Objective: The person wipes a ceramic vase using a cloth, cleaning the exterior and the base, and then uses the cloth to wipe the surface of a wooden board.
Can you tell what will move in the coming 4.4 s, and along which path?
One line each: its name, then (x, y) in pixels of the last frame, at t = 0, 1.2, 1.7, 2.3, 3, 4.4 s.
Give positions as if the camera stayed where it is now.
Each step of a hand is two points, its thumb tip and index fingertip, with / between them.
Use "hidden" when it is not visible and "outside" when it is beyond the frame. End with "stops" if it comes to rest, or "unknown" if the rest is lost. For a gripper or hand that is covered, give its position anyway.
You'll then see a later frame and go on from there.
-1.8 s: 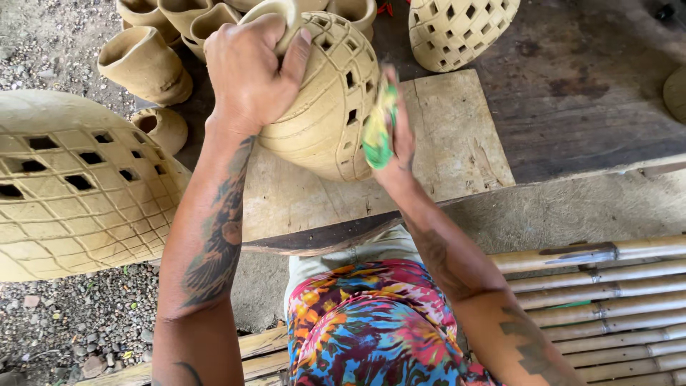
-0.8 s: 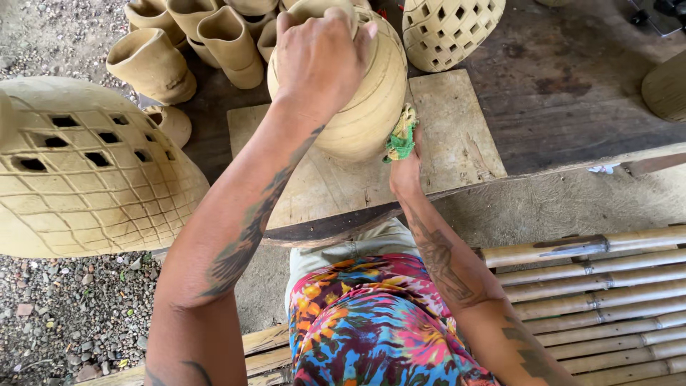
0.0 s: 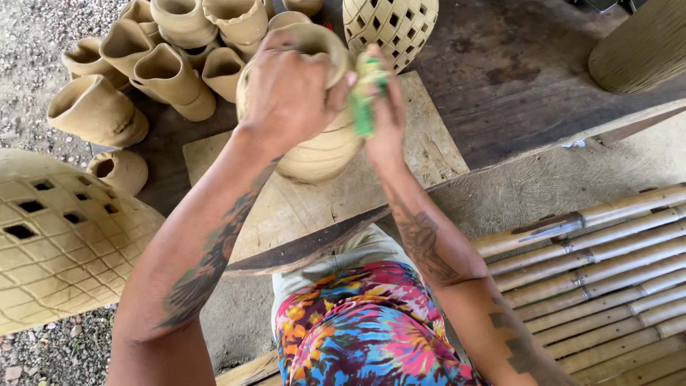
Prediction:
clay vase with diamond cutouts: (313, 134) (273, 105) (258, 96) (248, 90) (263, 82) (250, 67)
green and yellow cloth: (366, 91) (308, 97) (286, 102) (299, 112) (340, 133) (281, 107)
left hand: (352, 79)/(318, 93) (269, 51)/(240, 86) (239, 43)/(214, 81) (208, 40)/(189, 81) (231, 19)/(209, 46) (214, 14)/(207, 30)
right hand: (371, 93)/(369, 65) (320, 102)/(325, 65) (308, 104)/(313, 68) (303, 113)/(308, 77) (349, 126)/(349, 97) (276, 115)/(280, 79)

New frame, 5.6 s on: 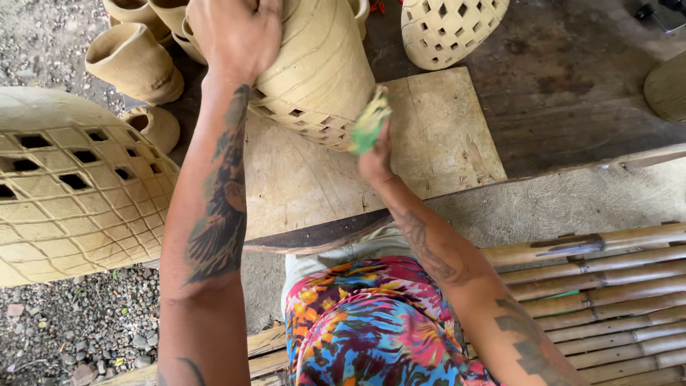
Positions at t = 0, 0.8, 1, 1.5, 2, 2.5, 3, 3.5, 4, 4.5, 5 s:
clay vase with diamond cutouts: (311, 64) (332, 84) (343, 46) (357, 124) (359, 88) (357, 84) (356, 85) (380, 109) (350, 120) (325, 91) (340, 100)
green and yellow cloth: (370, 122) (365, 22) (351, 92) (397, 113) (421, 61) (379, 117) (398, 128) (417, 139) (391, 139) (346, 135) (370, 130)
left hand: outside/(255, 7) outside/(299, 34) (323, 8)/(321, 45) (381, 21)/(363, 61) (334, 26)/(351, 24) (339, 39)/(345, 39) (341, 39)/(345, 41) (365, 82)/(360, 69) (352, 77)/(341, 72) (323, 105)/(302, 108) (326, 76)/(317, 73)
right hand: (367, 128)/(384, 86) (376, 40)/(378, 9) (348, 102)/(359, 57) (397, 99)/(415, 53) (412, 65)/(414, 37) (367, 135)/(388, 89) unknown

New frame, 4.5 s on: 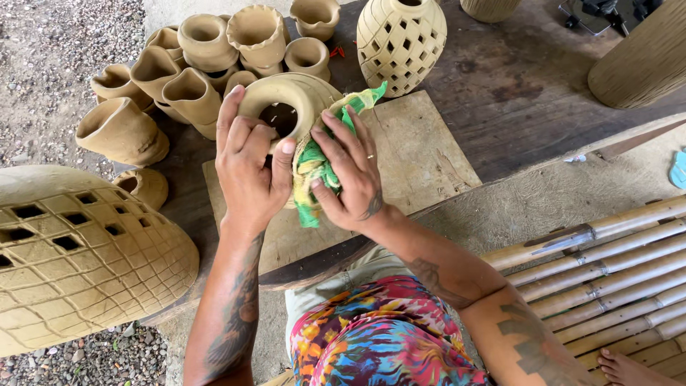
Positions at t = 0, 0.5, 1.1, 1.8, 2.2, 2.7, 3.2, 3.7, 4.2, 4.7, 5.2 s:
clay vase with diamond cutouts: (295, 123) (309, 130) (320, 139) (331, 142) (317, 127) (308, 149) (312, 148) (315, 142) (315, 139) (314, 142) (304, 151)
green and yellow cloth: (318, 159) (340, 151) (360, 100) (355, 163) (348, 143) (362, 126) (360, 135) (367, 150) (385, 123) (384, 112) (350, 149)
left hand: (293, 134)/(277, 140) (294, 111)/(287, 110) (327, 104)/(313, 94) (331, 104)/(318, 130) (329, 96)/(318, 115) (288, 97)/(292, 110) (290, 95)/(293, 114) (288, 95)/(288, 118) (285, 96)/(287, 117) (282, 100)/(283, 121) (314, 149)/(278, 139)
right hand: (322, 165)/(327, 123) (337, 150)/(339, 111) (360, 102)/(351, 75) (363, 149)/(361, 120) (345, 145)/(347, 111) (358, 114)/(363, 80) (355, 128)/(354, 95) (371, 134)/(375, 104) (376, 120)/(374, 96) (377, 111)/(370, 93) (354, 140)/(354, 104)

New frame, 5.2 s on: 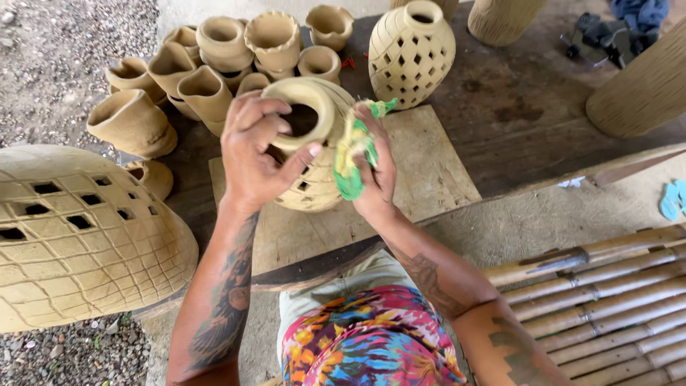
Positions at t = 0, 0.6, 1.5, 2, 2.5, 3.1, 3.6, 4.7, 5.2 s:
clay vase with diamond cutouts: (311, 148) (324, 147) (325, 136) (319, 152) (313, 158) (309, 159) (311, 153) (320, 129) (298, 123)
green and yellow cloth: (355, 150) (379, 138) (373, 119) (358, 100) (360, 104) (352, 106) (373, 153) (361, 159) (352, 167)
left hand: (320, 146)/(286, 134) (326, 128)/(292, 118) (335, 111)/(300, 110) (325, 129)/(296, 127) (326, 123)/(297, 128) (324, 117)/(296, 126) (321, 119)/(294, 126) (321, 81)/(291, 96) (273, 58)/(249, 67)
right hand: (360, 142)/(362, 107) (370, 135)/(366, 115) (380, 122)/(376, 102) (363, 100)/(355, 85) (354, 106)/(352, 82) (348, 114)/(350, 86) (361, 141)/(352, 131) (364, 145)/(360, 127) (354, 161)/(357, 144)

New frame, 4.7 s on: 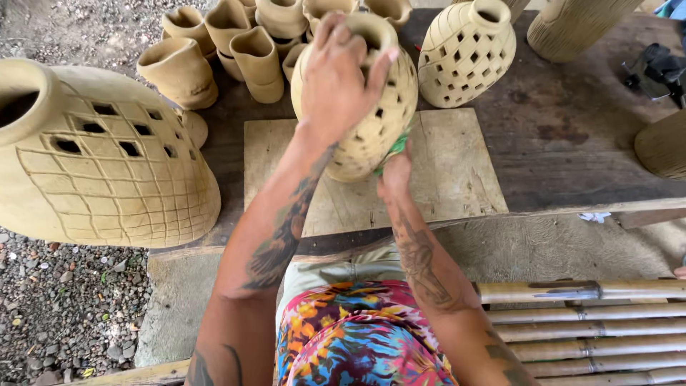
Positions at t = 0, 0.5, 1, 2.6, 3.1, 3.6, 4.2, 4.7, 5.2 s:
clay vase with diamond cutouts: (370, 107) (348, 99) (356, 96) (381, 118) (397, 125) (408, 120) (388, 119) (406, 117) (406, 113)
green and yellow cloth: (397, 148) (384, 155) (454, 123) (436, 62) hidden hidden (437, 51) (454, 35) (435, 45)
left hand: (392, 55)/(358, 66) (350, 24)/(322, 30) (277, 34)/(269, 69) (310, 146)/(315, 130) (330, 144)/(328, 128) (339, 142)/(344, 130) (326, 145)/(336, 140) (405, 117)/(359, 39) (429, 121)/(356, 46)
right hand: (403, 135)/(402, 117) (388, 149)/(393, 134) (444, 114)/(424, 96) (437, 49)/(424, 44) (439, 60)/(424, 60) unknown

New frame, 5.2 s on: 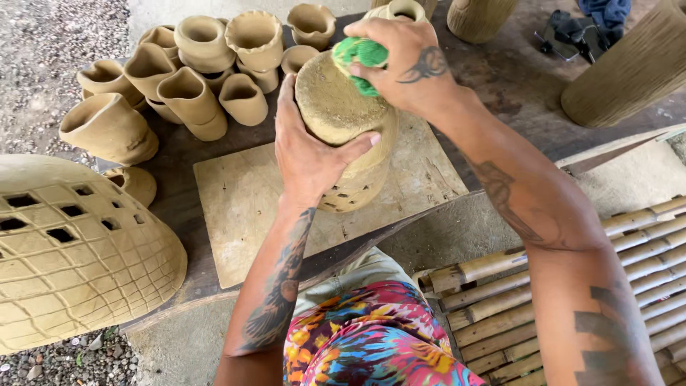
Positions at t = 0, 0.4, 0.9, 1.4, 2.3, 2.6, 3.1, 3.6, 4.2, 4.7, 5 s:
clay vase with diamond cutouts: (348, 131) (344, 128) (340, 124) (341, 124) (350, 146) (339, 125) (337, 125) (340, 127) (339, 128) (335, 126) (347, 125)
green and yellow cloth: (359, 60) (372, 76) (366, 76) (374, 90) (318, 95) (357, 65) (347, 75) (310, 72) (361, 59) (379, 97) (330, 56)
right hand: (342, 72)/(341, 45) (351, 84)/(353, 66) (348, 82)/(353, 69) (354, 94)/(354, 81) (312, 88)/(318, 79) (347, 66)/(347, 55) (339, 73)/(341, 57) (308, 67)/(303, 55) (349, 56)/(352, 43) (364, 105)/(358, 87) (327, 49)/(335, 42)

